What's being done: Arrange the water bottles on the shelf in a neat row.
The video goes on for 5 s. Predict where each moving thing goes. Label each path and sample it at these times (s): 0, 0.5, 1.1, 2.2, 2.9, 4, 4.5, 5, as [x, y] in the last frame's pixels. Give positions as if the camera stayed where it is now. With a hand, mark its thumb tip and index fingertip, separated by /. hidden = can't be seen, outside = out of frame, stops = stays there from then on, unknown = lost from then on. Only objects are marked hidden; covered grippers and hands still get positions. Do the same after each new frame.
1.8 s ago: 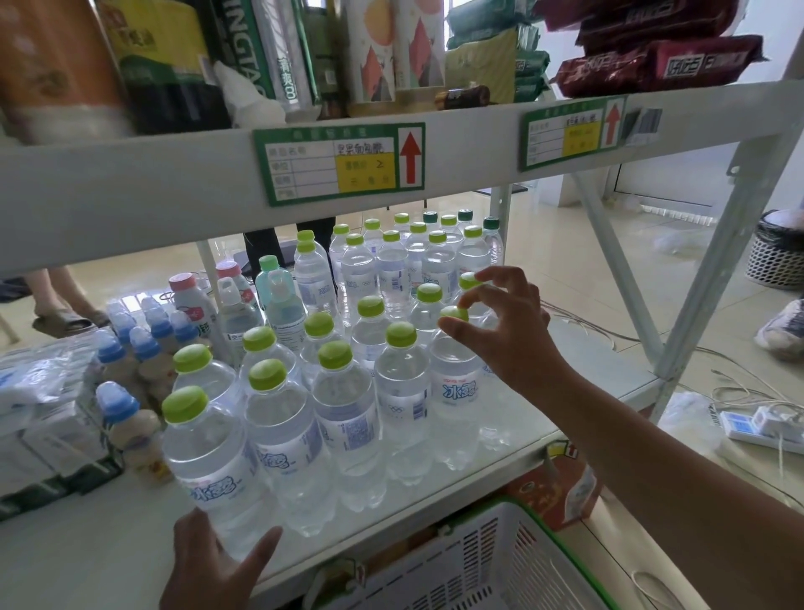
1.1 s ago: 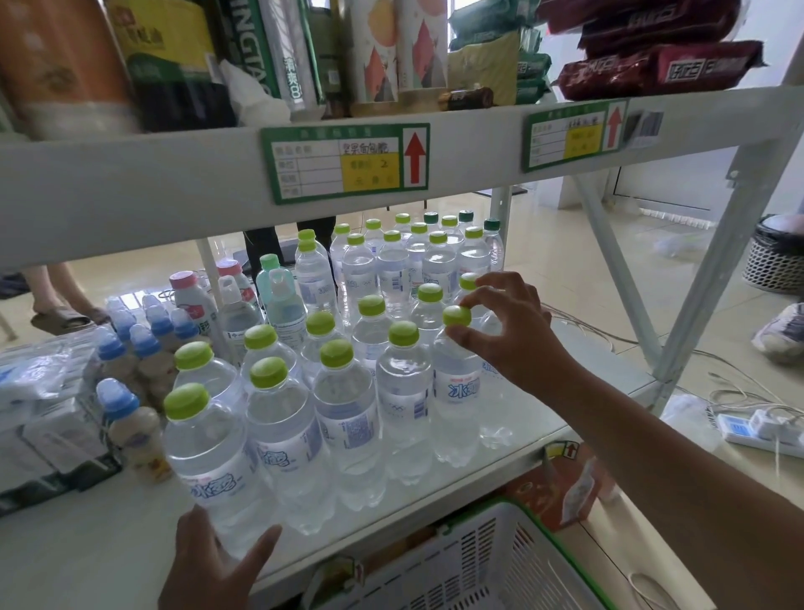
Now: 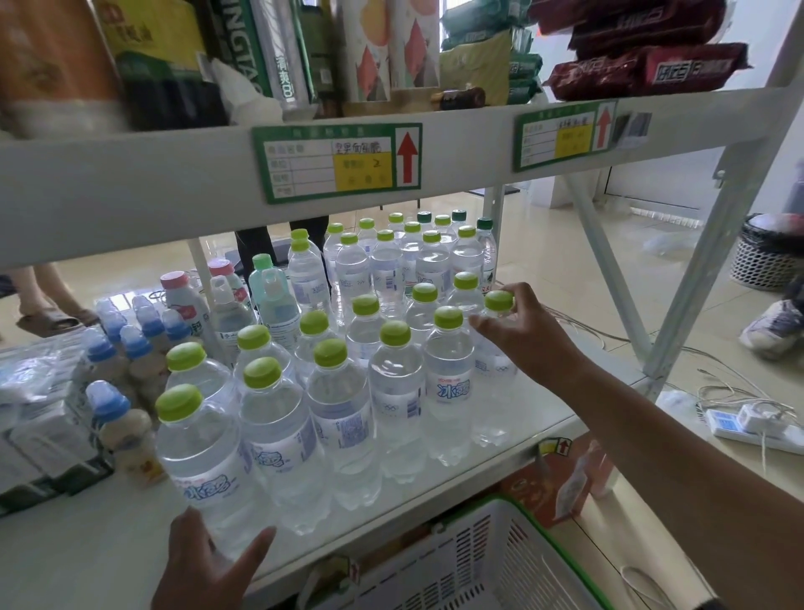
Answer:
left hand: [277, 541]/[226, 508] [276, 538]/[226, 504] [278, 546]/[223, 505] [273, 538]/[216, 519] [270, 536]/[218, 516] [271, 538]/[222, 527] stops
right hand: [471, 315]/[491, 296] [476, 317]/[492, 302] [478, 352]/[491, 308] [478, 341]/[491, 315] [476, 341]/[491, 304] [449, 369]/[436, 305] [410, 395]/[394, 317] [406, 396]/[395, 321]

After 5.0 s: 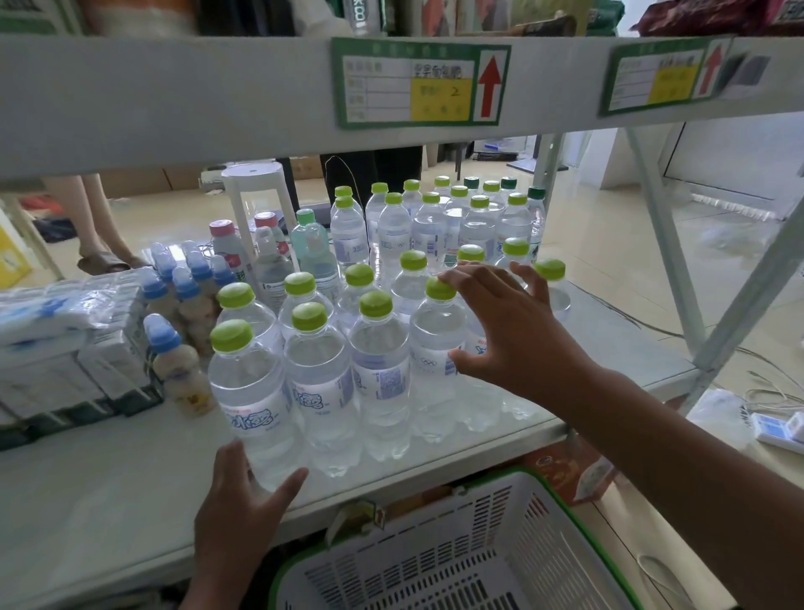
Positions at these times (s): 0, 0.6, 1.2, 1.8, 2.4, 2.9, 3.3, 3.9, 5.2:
clear water bottle with green cap: [513, 260] [513, 260] [513, 260] [513, 260] [513, 260] [513, 274] [512, 270] [530, 288] [518, 275]
clear water bottle with green cap: [253, 325] [253, 325] [253, 325] [253, 325] [253, 325] [253, 325] [261, 350] [263, 352] [259, 334]
left hand: [303, 471]/[257, 459] [303, 471]/[255, 454] [306, 469]/[256, 449] [306, 471]/[251, 446] [285, 462]/[251, 434] [226, 287]/[199, 278] [259, 282]/[220, 277] [255, 279]/[220, 283] [241, 285]/[224, 283]
right hand: [447, 355]/[442, 278] [378, 387]/[372, 295] [337, 393]/[308, 321] [359, 362]/[360, 274] [481, 251]/[497, 223] [501, 242]/[507, 240] [508, 243]/[521, 239] [521, 256]/[538, 248] [510, 243]/[526, 235]

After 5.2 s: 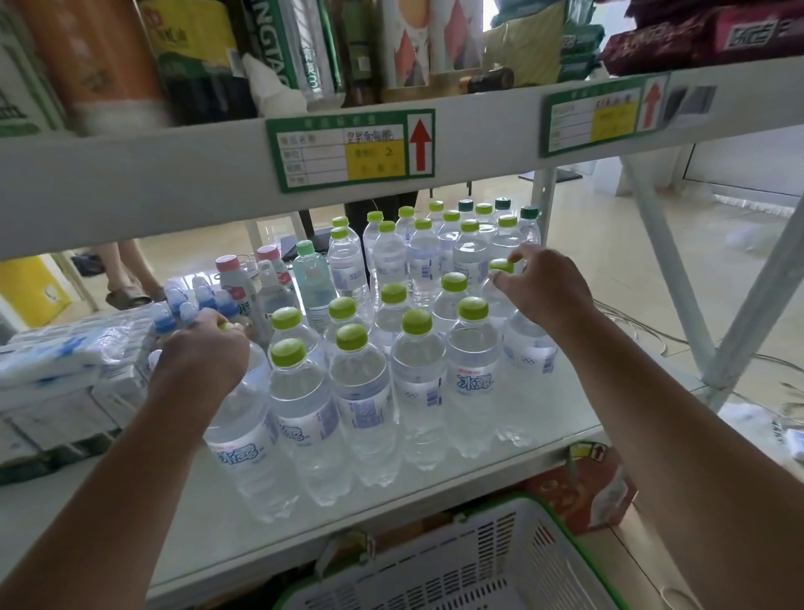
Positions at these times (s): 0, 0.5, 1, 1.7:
left hand: [230, 324]/[217, 321] [233, 322]/[220, 322] [231, 324]/[218, 324] [228, 319]/[203, 309]
right hand: [492, 269]/[509, 260] [488, 268]/[505, 255] [504, 275]/[541, 251] [492, 290]/[522, 302]

